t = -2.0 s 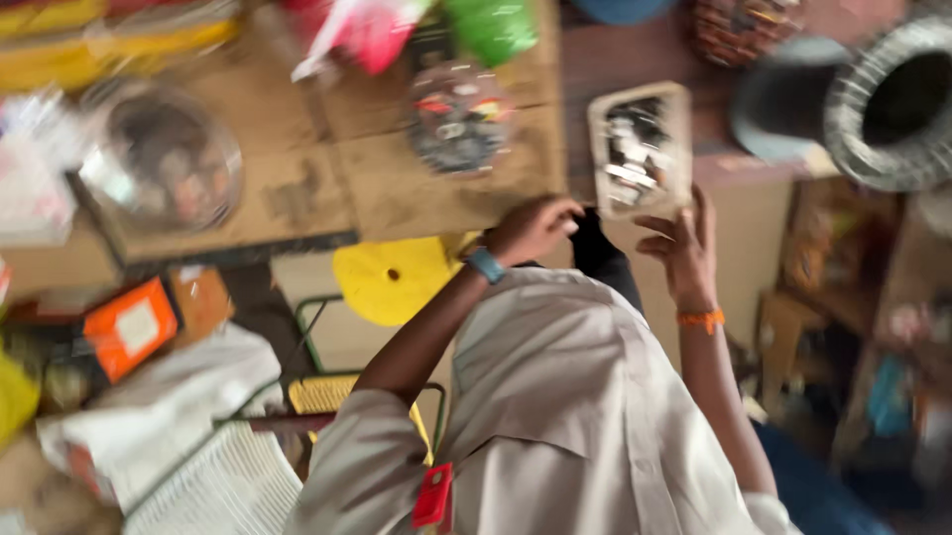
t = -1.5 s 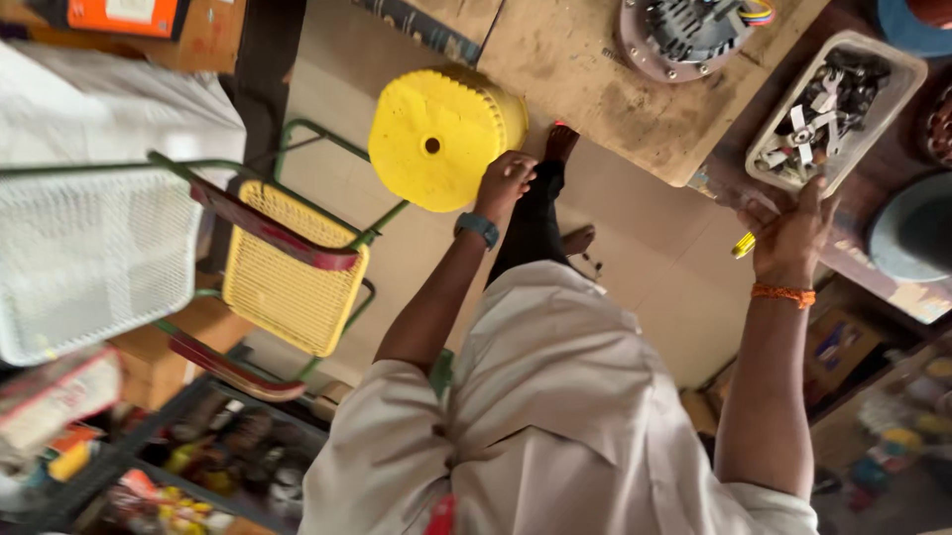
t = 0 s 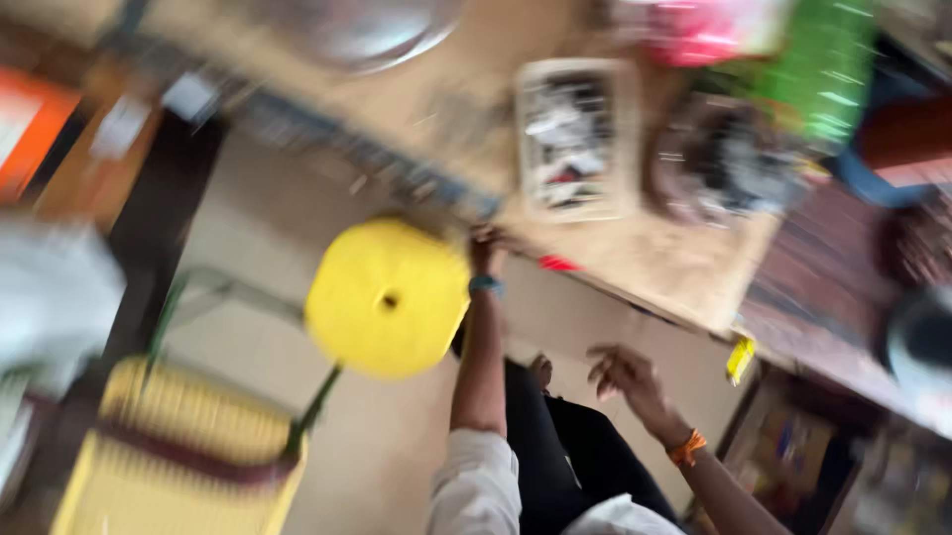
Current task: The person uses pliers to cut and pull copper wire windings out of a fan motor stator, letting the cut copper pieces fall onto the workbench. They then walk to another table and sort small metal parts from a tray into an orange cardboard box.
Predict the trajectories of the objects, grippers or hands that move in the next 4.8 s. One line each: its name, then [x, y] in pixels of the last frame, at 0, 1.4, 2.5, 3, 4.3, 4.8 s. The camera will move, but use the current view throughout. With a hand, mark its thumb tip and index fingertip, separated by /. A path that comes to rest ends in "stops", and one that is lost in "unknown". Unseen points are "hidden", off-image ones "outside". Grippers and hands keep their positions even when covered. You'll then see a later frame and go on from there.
orange cardboard box: hidden [467, 250] [472, 252] [463, 263] [489, 343] [638, 463]
left hand: [480, 208]/[502, 199] [476, 280]/[485, 260] [464, 227]/[440, 210] [437, 188]/[441, 189] [467, 357]/[463, 340] [551, 468]/[559, 439]
right hand: [602, 341]/[575, 335] [561, 352]/[550, 347] [492, 240]/[491, 225] [479, 244]/[480, 222] [514, 377]/[520, 346] outside

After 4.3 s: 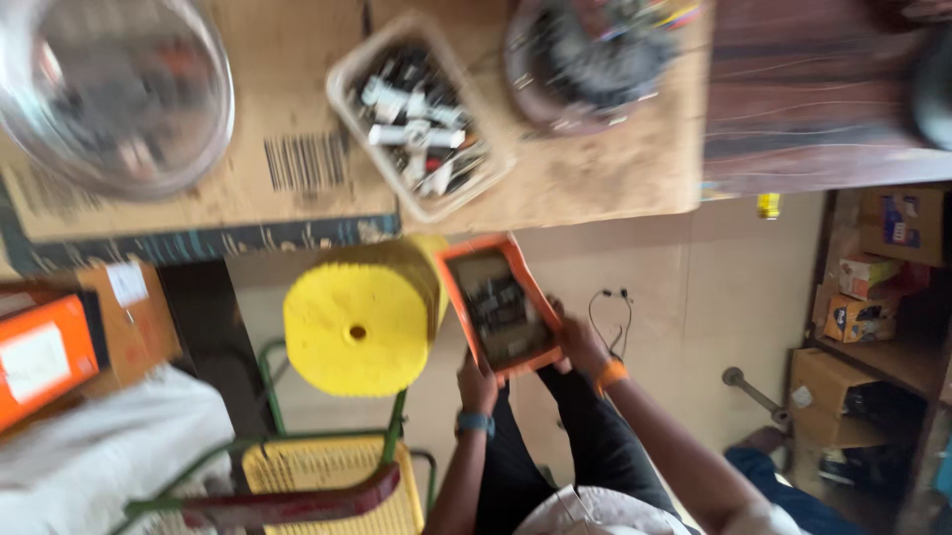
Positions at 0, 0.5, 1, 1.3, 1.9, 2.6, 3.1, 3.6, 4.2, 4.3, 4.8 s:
orange cardboard box: [500, 305] [694, 349] [825, 145] [881, 72] [897, 75] [900, 101] [898, 95] [889, 103] [870, 112] [873, 111] [896, 100]
left hand: [486, 328]/[477, 312] [609, 386]/[608, 356] [730, 277]/[716, 198] [783, 235]/[784, 142] [823, 65]/outside [784, 9]/outside [774, 23]/[766, 17] [764, 26]/[754, 25] [752, 27]/[742, 29] [751, 27]/[743, 28] [772, 18]/[768, 21]
right hand: [537, 324]/[529, 293] [756, 429]/[734, 410] [940, 230]/[913, 190] outside/[941, 135] outside outside [724, 165]/[700, 137] [737, 274]/[733, 263] [726, 280]/[722, 283] [738, 267]/[731, 270] [778, 121]/[769, 102]

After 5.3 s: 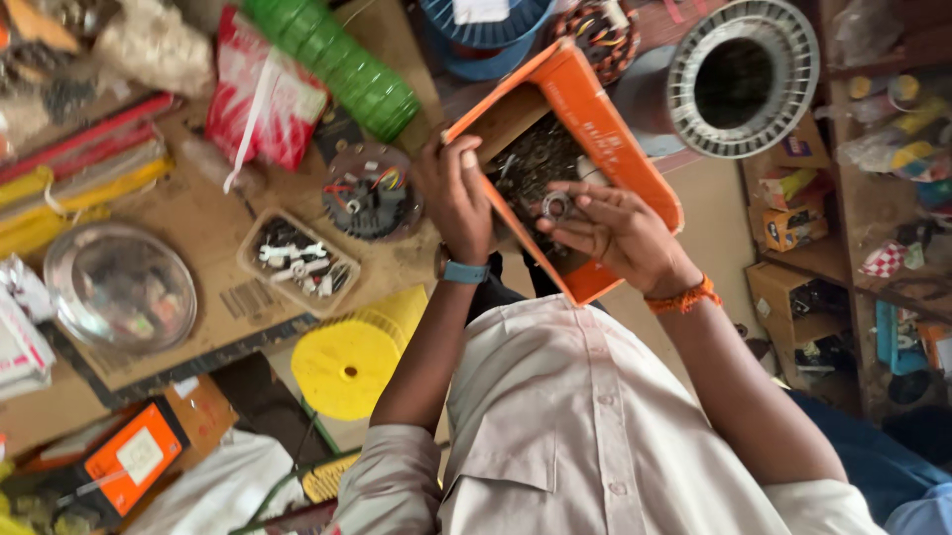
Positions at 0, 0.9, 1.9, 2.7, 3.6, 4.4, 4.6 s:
small round metal bearing: [556, 205] [607, 208] [631, 231] hidden [640, 281] hidden hidden
left hand: [466, 155]/[471, 143] [586, 200]/[599, 203] [611, 233]/[611, 228] [550, 202]/[555, 209] [488, 208]/[497, 209] [488, 225]/[498, 222] [463, 237]/[470, 234]
right hand: [583, 197]/[552, 185] [665, 237]/[628, 220] [657, 244]/[641, 216] [645, 247]/[638, 231] [658, 277]/[649, 266] [584, 202]/[571, 180] [573, 167]/[560, 131]

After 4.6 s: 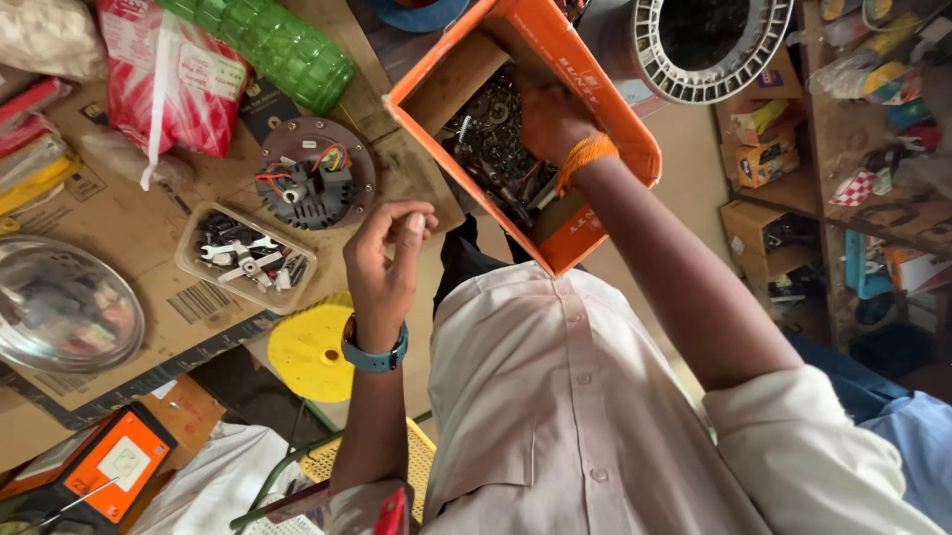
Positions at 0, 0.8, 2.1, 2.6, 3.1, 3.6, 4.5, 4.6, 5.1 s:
orange cardboard box: [521, 126] [521, 126] [532, 142] [534, 143] [535, 143] [531, 149] stops
left hand: [417, 214]/[425, 209] [411, 212]/[419, 206] [503, 207]/[434, 149] [497, 199]/[436, 144] [495, 198]/[434, 141] [485, 196]/[434, 145] stops
right hand: [535, 120]/[518, 80] [545, 139]/[527, 118] [584, 248]/[567, 232] [562, 237]/[527, 222] [575, 200]/[546, 180] [565, 258]/[549, 230] [542, 158]/[528, 146] [544, 190]/[522, 167] [557, 267]/[535, 240]

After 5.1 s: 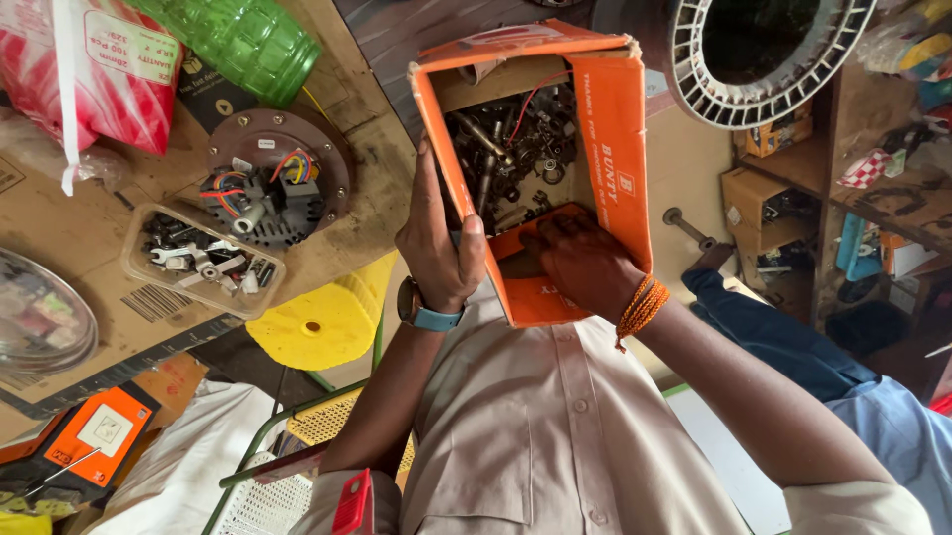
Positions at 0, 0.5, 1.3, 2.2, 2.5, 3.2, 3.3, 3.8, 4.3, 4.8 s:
orange cardboard box: [531, 166] [529, 165] [527, 166] [456, 157] [447, 144] [474, 118] [492, 121] [528, 102] [560, 110] [584, 138]
left hand: [469, 215]/[422, 148] [471, 219]/[421, 153] [457, 217]/[402, 153] [400, 214]/[330, 143] [390, 202]/[321, 119] [380, 166]/[323, 56] [398, 160]/[341, 53] [441, 141]/[377, 35] [466, 155]/[394, 50] [501, 194]/[454, 90]
right hand: [551, 265]/[529, 233] [527, 253]/[507, 236] [542, 199]/[503, 147] [529, 257]/[511, 218] [510, 269]/[500, 211] [555, 273]/[543, 221] [583, 282]/[569, 225] [599, 278]/[591, 225] [591, 257]/[595, 218] [596, 224]/[560, 211]

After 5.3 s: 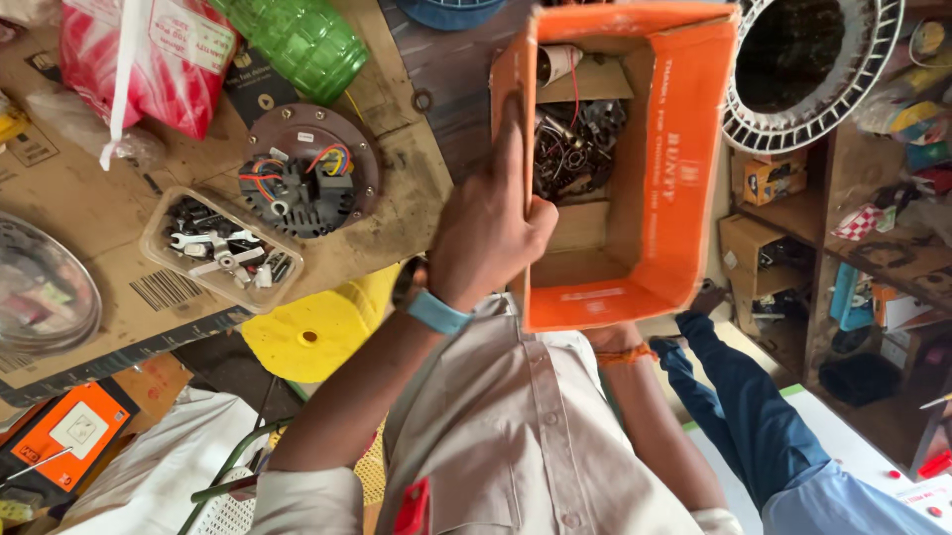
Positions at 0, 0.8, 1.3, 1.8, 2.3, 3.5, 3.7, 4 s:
orange cardboard box: [613, 166] [595, 188] [598, 177] [594, 172] [591, 180] stops
left hand: [527, 187]/[492, 76] [494, 222]/[489, 149] [533, 212]/[492, 145] [533, 201]/[496, 140] [537, 203]/[499, 144] [526, 205]/[493, 147] stops
right hand: [605, 255]/[573, 247] [612, 243]/[593, 224] [695, 281]/[686, 254] [562, 237]/[542, 209] [564, 289]/[542, 269] [556, 241]/[558, 241] [554, 229]/[555, 228] [572, 188]/[561, 161]

